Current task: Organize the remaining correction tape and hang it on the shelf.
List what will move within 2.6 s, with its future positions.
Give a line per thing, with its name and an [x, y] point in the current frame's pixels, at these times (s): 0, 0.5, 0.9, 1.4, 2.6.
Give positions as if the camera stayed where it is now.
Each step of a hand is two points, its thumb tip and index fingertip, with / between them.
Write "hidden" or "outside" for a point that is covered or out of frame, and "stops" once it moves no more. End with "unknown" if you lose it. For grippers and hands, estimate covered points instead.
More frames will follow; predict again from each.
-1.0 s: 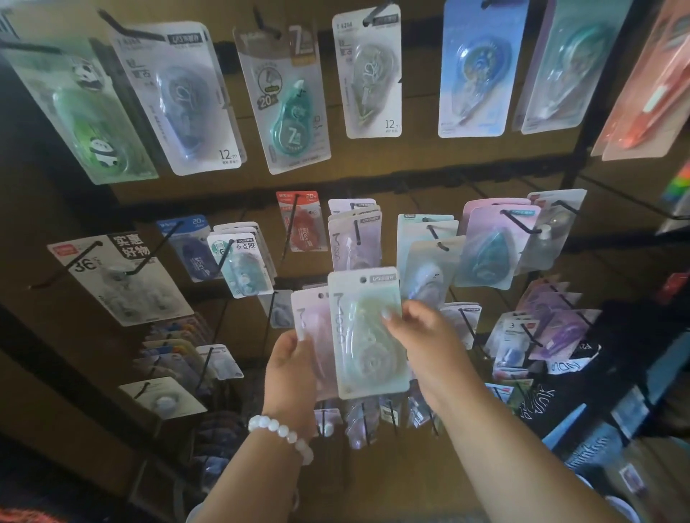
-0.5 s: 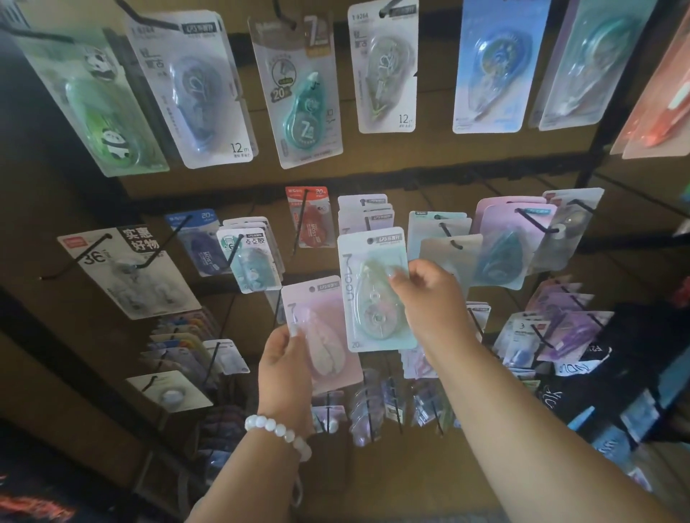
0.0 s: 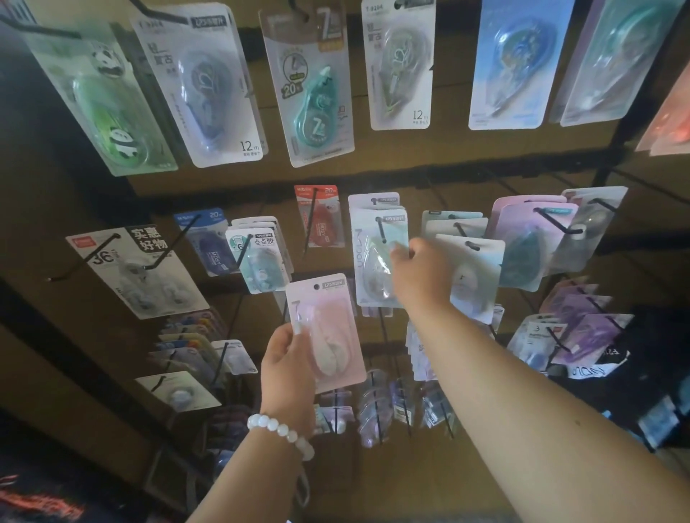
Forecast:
green correction tape pack: [381, 262] [392, 239] [392, 239] [392, 239] hidden
pink correction tape pack: [326, 332] [359, 333] [389, 307] [387, 290] [379, 261]
left hand: [296, 322]/[311, 319] [332, 317]/[351, 321] [357, 292]/[373, 307] [352, 277]/[360, 281] [351, 258]/[355, 266]
right hand: [398, 240]/[407, 262] [389, 293]/[392, 297] [412, 271]/[408, 279] [407, 249]/[403, 257] [398, 233]/[403, 237]

